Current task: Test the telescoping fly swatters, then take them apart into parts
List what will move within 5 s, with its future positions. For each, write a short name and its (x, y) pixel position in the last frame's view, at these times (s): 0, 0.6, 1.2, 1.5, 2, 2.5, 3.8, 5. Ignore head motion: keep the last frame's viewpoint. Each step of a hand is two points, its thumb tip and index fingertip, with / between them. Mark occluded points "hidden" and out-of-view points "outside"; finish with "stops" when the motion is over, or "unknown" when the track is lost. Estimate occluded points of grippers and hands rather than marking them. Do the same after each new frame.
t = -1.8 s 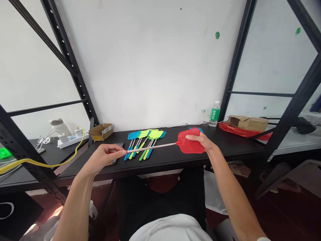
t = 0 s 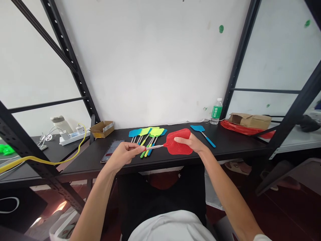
red fly swatter: (176, 143) (183, 136) (186, 116) (195, 117) (193, 128) stops
yellow-green fly swatter: (156, 132) (156, 132) (156, 132) (156, 132) (156, 132) (156, 132) (179, 127) (176, 127)
left hand: (145, 148)/(143, 156) (149, 154)/(148, 159) (161, 155)/(163, 155) (156, 159)/(155, 152) (157, 159)/(156, 155) (154, 157)/(154, 154) (156, 153)/(157, 149) (164, 149)/(164, 159)
right hand: (176, 139)/(172, 139) (190, 120)/(177, 126) (168, 140)/(167, 144) (186, 131)/(187, 134) (194, 135)/(195, 134) (199, 135)/(201, 133) (174, 135)/(169, 137) (167, 135)/(166, 140)

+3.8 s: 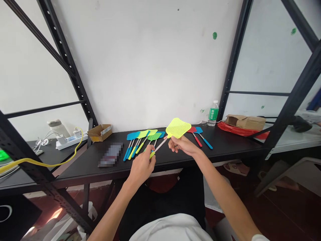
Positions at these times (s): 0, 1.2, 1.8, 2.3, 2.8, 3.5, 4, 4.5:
yellow-green fly swatter: (176, 129) (173, 130) (191, 123) (188, 121) (188, 135) (177, 138) (177, 137) (184, 128)
left hand: (154, 156)/(155, 152) (162, 151)/(161, 162) (160, 157)/(153, 168) (145, 152)/(144, 156) (143, 154)/(142, 155) (145, 152)/(145, 155) (145, 151)/(145, 153) (158, 153)/(158, 163)
right hand: (171, 137)/(166, 140) (164, 138)/(164, 143) (181, 127)/(181, 131) (188, 125)/(181, 124) (192, 137)/(187, 135) (178, 139)/(175, 139) (181, 131)/(177, 134) (160, 145)/(152, 150)

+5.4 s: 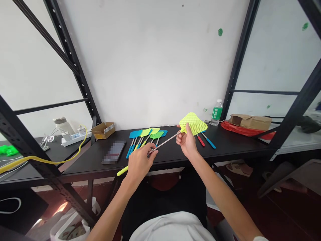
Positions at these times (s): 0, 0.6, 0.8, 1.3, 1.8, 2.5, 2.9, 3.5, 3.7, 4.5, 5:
yellow-green fly swatter: (191, 125) (199, 123) (202, 121) (224, 118) (217, 119) (210, 104) (216, 106) (238, 109) (240, 110) (244, 113) (226, 122)
left hand: (156, 150)/(155, 149) (168, 155)/(167, 165) (169, 155)/(171, 167) (163, 156)/(153, 167) (153, 151)/(152, 152) (165, 152)/(165, 156) (164, 151)/(163, 153) (152, 153)/(150, 159) (147, 153)/(142, 161) (128, 153)/(125, 157) (107, 150)/(103, 150)
right hand: (187, 123)/(178, 127) (188, 124)/(185, 135) (192, 122)/(191, 133) (214, 115)/(212, 126) (198, 117)/(189, 123) (173, 131)/(178, 145) (178, 128)/(182, 141) (197, 122)/(199, 131) (199, 122)/(201, 130) (200, 120)/(201, 128) (220, 119)/(213, 121)

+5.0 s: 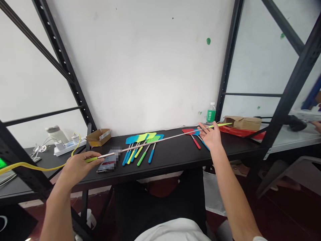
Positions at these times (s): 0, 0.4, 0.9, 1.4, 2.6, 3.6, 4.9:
yellow-green fly swatter: (218, 125) (213, 124) (224, 136) (230, 138) (221, 136) (212, 143) (183, 145)
left hand: (102, 158)/(98, 158) (87, 158)/(81, 159) (84, 158)/(81, 157) (67, 158)/(72, 160) (86, 169)/(89, 163) (96, 168)/(98, 168) (113, 160)/(113, 162)
right hand: (213, 122)/(207, 124) (231, 124)/(225, 122) (228, 126)/(226, 127) (231, 130)/(229, 130) (216, 132)/(217, 129) (213, 141)/(207, 138) (184, 145)/(178, 143)

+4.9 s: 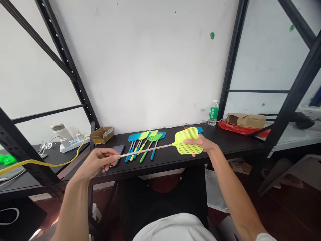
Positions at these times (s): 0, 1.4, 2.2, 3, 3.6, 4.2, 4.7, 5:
yellow-green fly swatter: (186, 142) (171, 148) (175, 135) (182, 119) (192, 128) (183, 129) (190, 128) (191, 128)
left hand: (116, 157)/(116, 158) (139, 155)/(137, 159) (145, 159)/(145, 156) (161, 160)/(163, 156) (160, 165)/(162, 159) stops
right hand: (186, 142)/(180, 141) (171, 153)/(164, 152) (181, 128)/(177, 131) (172, 137)/(171, 139) (192, 133)/(191, 133) (189, 135)/(193, 136) (194, 139)/(192, 136) (195, 138)/(193, 137)

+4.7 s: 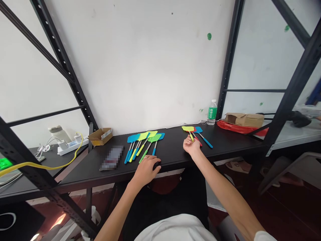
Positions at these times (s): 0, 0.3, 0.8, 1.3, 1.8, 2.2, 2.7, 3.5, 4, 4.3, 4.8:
blue fly swatter: (161, 136) (161, 136) (160, 141) (168, 137) (178, 129) (175, 132) (175, 130) (194, 123) (186, 128) (185, 130) (189, 117)
left hand: (160, 166)/(161, 161) (160, 165)/(161, 162) (157, 162)/(156, 158) (152, 158)/(156, 154) (154, 158)/(157, 153) (161, 156)/(160, 163) (160, 152)/(163, 163) (158, 158)/(156, 165) (138, 152)/(137, 153) (137, 151)/(137, 150) (142, 150)/(143, 156)
right hand: (193, 139)/(191, 136) (194, 138)/(192, 137) (196, 137)/(193, 137) (194, 134)/(191, 138) (171, 136)/(167, 138) (165, 141)/(164, 145) (167, 138)/(166, 144) (185, 125)/(184, 130) (193, 125)/(190, 125) (189, 127)/(189, 131) (189, 133)/(176, 131)

